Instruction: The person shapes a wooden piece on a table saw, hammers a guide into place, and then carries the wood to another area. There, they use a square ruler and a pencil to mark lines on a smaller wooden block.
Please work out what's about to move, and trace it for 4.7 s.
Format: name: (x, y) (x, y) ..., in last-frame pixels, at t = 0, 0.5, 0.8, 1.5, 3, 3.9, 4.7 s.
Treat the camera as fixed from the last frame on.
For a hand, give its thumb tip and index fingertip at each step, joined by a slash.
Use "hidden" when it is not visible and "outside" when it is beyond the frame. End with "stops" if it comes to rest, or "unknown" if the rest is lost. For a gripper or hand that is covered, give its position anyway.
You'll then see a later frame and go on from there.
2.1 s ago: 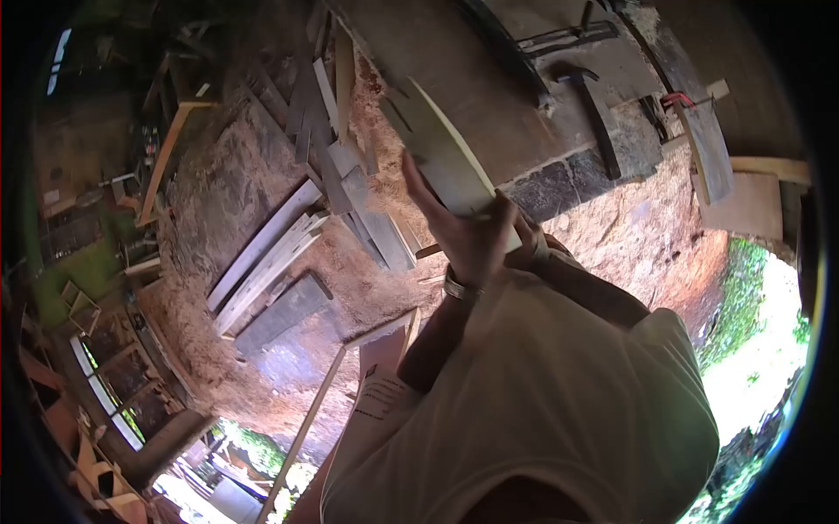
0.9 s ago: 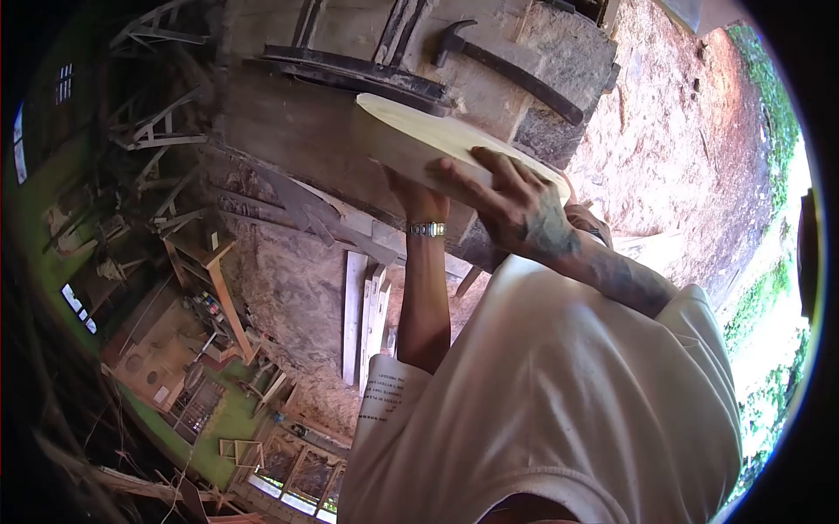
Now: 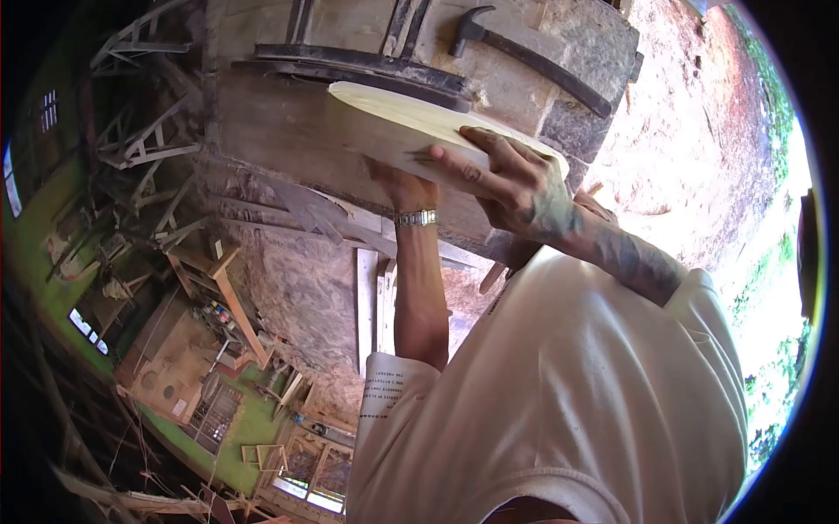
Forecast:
half-round pale wooden piece: (426, 134) (410, 128) (399, 125) (370, 118) (333, 104) (311, 107) (295, 96)
left hand: (356, 145)/(375, 115) (337, 143)/(355, 109) (329, 137)/(344, 109) (298, 133)/(320, 102) (284, 114)/(296, 97) (285, 123)/(307, 93) (265, 116)/(279, 95)
right hand: (480, 179)/(433, 151) (458, 168)/(406, 143) (445, 162)/(390, 138) (405, 150)/(341, 129) (329, 131)/(274, 119) (296, 128)/(254, 113) (257, 123)/(238, 106)

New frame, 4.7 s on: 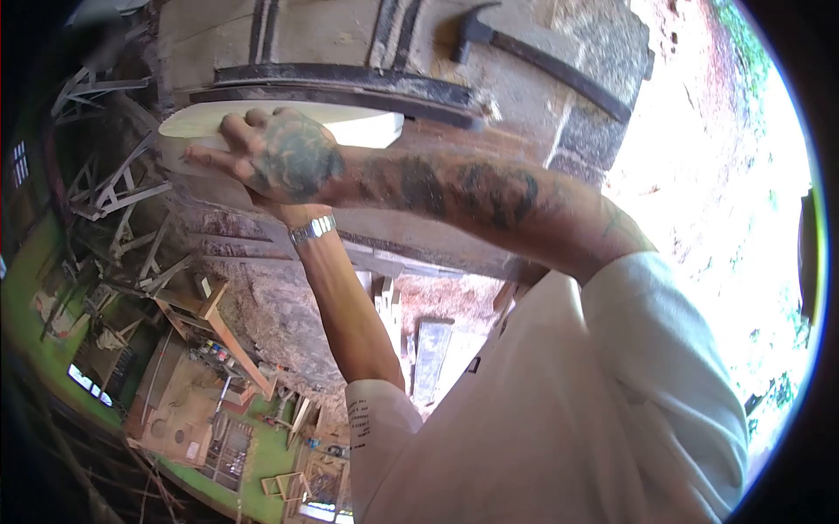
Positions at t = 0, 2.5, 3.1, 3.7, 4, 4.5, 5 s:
half-round pale wooden piece: (269, 131) hidden (252, 122) (171, 137) (200, 121) (326, 307) (479, 298)

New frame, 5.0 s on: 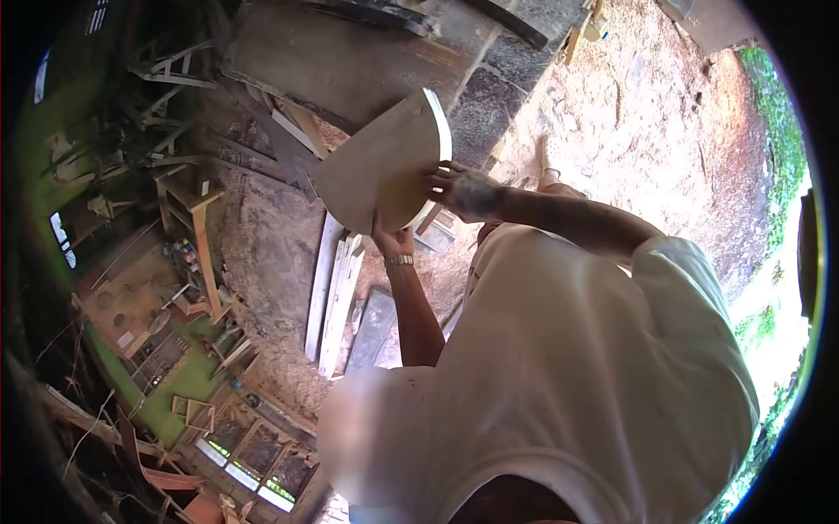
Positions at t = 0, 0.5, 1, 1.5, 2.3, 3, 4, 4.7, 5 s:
half-round pale wooden piece: (387, 164) (414, 199) (380, 277) (396, 264) (435, 292) (492, 228) (437, 163) (412, 166) (412, 166)
left hand: (373, 210)/(380, 200) (416, 261)/(416, 243) (438, 252)/(445, 238) (390, 217)/(388, 205) (329, 329)/(323, 312) (357, 345)/(363, 302) (391, 212)/(384, 217) (418, 27)/(400, 31) (420, 31)/(405, 33)
right hand: (444, 206)/(427, 187) (483, 201)/(484, 151) (490, 391)/(496, 383) (566, 355)/(575, 356) (593, 255)/(586, 211) (597, 199)/(592, 167) (473, 27)/(477, 28) outside outside

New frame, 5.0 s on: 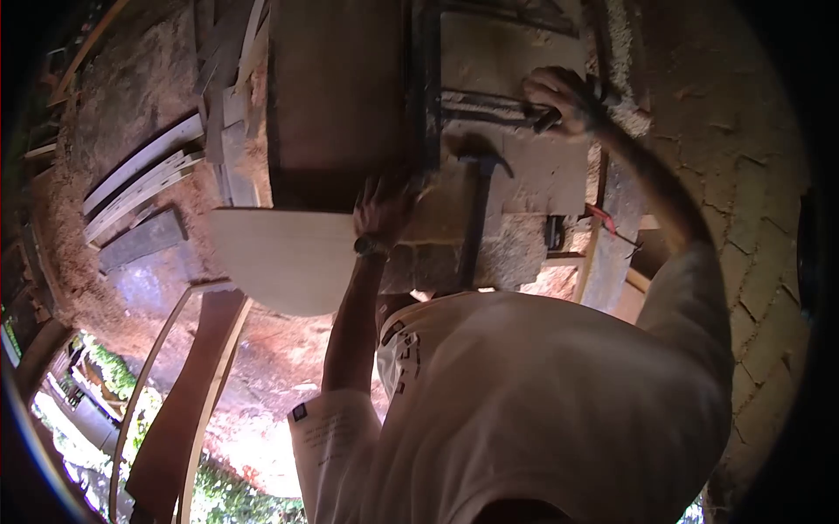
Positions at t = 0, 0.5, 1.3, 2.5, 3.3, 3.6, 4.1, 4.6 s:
dark claw hammer: (476, 212) (476, 212) (476, 212) (476, 212) (461, 227) (351, 203) (356, 198) (345, 212)
long dark metal saw guide fence: (426, 76) (426, 76) (426, 76) (426, 76) (426, 76) (426, 76) (424, 92) (426, 93)
left hand: (418, 194)/(409, 177) (417, 194)/(407, 179) (412, 193)/(409, 181) (414, 197)/(404, 181) (410, 211)/(412, 186) (406, 217)/(405, 199) (399, 224)/(398, 205) (398, 223)/(398, 202)
right hand: (547, 124)/(538, 83) (554, 95)/(527, 94) outside (543, 6)/outside (462, 214)/(458, 211) (344, 175)/(337, 184) (344, 172)/(342, 182) (346, 174)/(346, 184)

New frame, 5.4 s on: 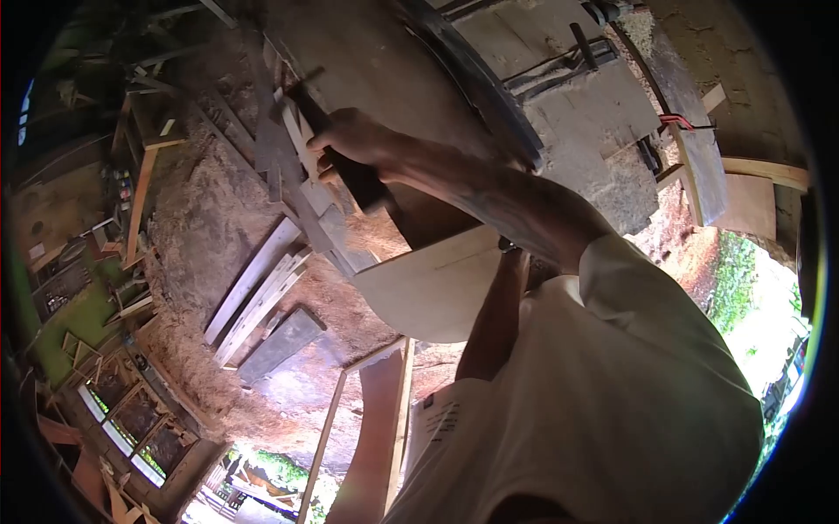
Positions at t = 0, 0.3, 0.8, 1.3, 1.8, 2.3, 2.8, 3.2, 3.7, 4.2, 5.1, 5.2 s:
dark claw hammer: (330, 138) (326, 63) (359, 22) (322, 69) (492, 186) (462, 191) (365, 32) (367, 19) (509, 160) (608, 166) (601, 166) (601, 166)
long dark metal saw guide fence: (475, 76) (475, 76) (456, 34) (471, 53) (486, 67) (489, 61) (468, 55) (470, 62) (493, 89) stops
left hand: (533, 210)/(522, 190) (531, 212)/(521, 192) (530, 218)/(520, 196) (526, 216)/(514, 192) (527, 210)/(514, 184) (538, 201)/(525, 175) (526, 219)/(514, 205) (524, 225)/(514, 205) (535, 202)/(525, 174) (534, 192)/(525, 164) (535, 194)/(522, 174) (534, 194)/(520, 170)
right hand: (317, 141)/(326, 153) (316, 66)/(319, 73) (364, 45)/(358, 40) (323, 79)/(320, 100) (475, 186)/(480, 201) (445, 185)/(450, 199) (334, 44)/(337, 50) (335, 33)/(336, 41) (533, 190)/(521, 174) (609, 158)/(613, 145) (579, 43)/(591, 57) (582, 39)/(594, 56)

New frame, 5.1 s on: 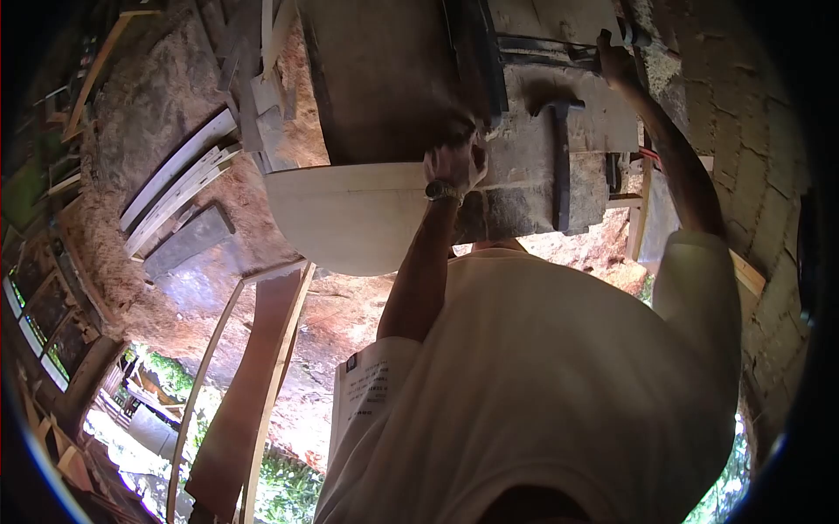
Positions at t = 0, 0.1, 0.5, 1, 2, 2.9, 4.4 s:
dark claw hammer: (560, 157) (560, 157) (560, 157) (559, 154) (486, 173) (516, 160) (537, 160)
long dark metal saw guide fence: (480, 46) (480, 46) (480, 46) (480, 46) (480, 46) (491, 57) (475, 11)
left hand: (480, 153)/(475, 130) (479, 154)/(474, 125) (485, 150)/(487, 107) (482, 150)/(501, 111) (474, 142)/(491, 113) stops
right hand: (595, 41)/(600, 60) (601, 39)/(604, 60) (618, 59)/(612, 28) (561, 141)/(570, 130) (495, 170)/(494, 175) (512, 164)/(521, 157) (592, 28)/(597, 56)

